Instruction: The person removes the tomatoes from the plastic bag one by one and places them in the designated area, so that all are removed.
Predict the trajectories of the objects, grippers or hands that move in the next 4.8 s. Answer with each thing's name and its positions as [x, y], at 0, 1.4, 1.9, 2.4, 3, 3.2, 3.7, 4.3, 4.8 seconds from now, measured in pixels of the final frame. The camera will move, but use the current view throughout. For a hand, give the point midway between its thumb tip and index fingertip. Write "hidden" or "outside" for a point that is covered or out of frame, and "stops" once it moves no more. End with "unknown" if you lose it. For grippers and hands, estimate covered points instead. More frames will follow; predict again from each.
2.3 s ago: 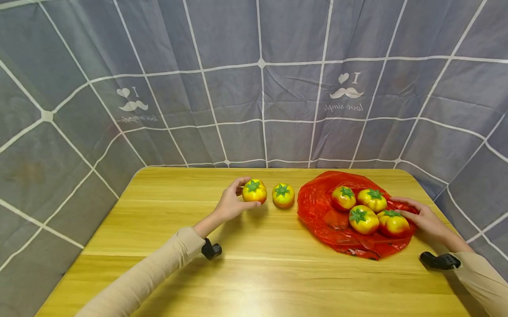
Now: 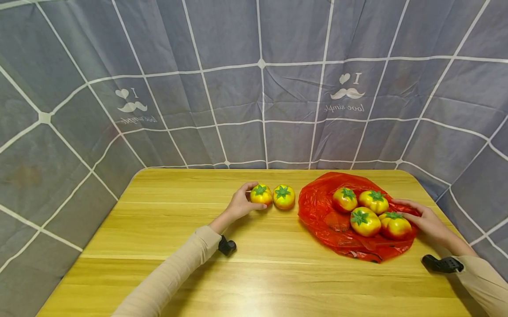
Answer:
left hand: [259, 195] [260, 194] [258, 193] [256, 189] [271, 186] [277, 185] [291, 185] [308, 186] [320, 185]

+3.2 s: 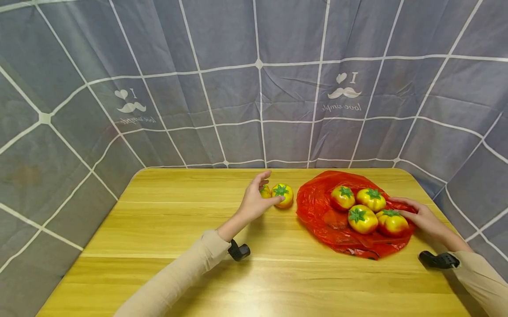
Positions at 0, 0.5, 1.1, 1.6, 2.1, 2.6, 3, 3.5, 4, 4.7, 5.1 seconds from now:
left hand: [275, 184] [289, 184] [306, 185] [317, 184] [325, 187] [334, 192] [337, 192] [339, 194] [341, 195] stops

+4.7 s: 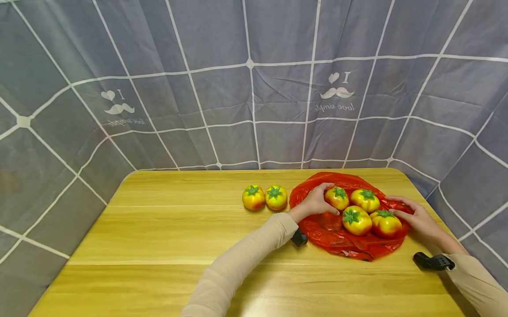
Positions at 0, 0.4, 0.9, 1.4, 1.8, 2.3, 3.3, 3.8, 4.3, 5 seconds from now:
yellow-red tomato: [337, 199] [336, 199] [337, 199] [337, 200] [336, 199] [333, 196] [331, 194] [328, 193] [323, 192] [316, 198]
left hand: [335, 199] [335, 199] [335, 198] [336, 199] [335, 198] [333, 196] [330, 193] [327, 192] [321, 191] [315, 197]

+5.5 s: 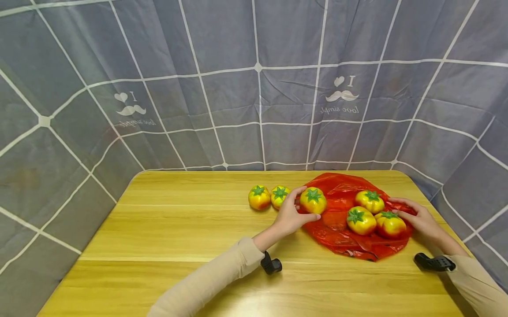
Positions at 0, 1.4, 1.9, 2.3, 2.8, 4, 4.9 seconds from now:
yellow-red tomato: [313, 201] [275, 201] [258, 198] [246, 195] [231, 200] [235, 199] [237, 198]
left hand: [311, 201] [272, 201] [256, 197] [243, 195] [229, 199] [232, 198] [234, 197]

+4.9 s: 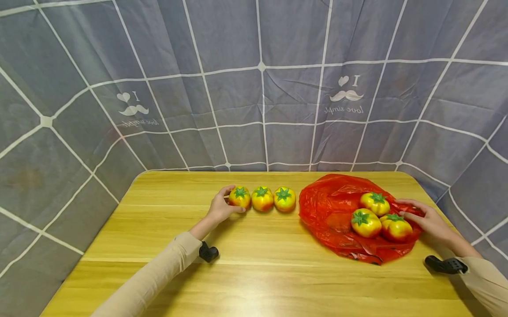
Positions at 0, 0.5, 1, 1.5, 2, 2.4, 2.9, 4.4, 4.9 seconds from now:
left hand: [237, 198] [237, 199] [237, 198] [237, 197] [237, 197] [236, 196] [232, 193] [271, 190] [292, 193]

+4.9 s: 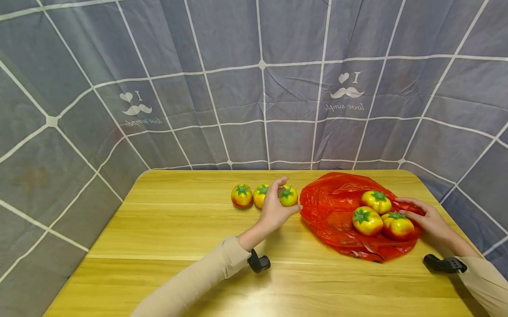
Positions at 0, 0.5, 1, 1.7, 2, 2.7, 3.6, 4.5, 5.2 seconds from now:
left hand: [293, 192] [310, 197] [330, 201] [349, 208] [358, 212] [362, 212] [364, 219] stops

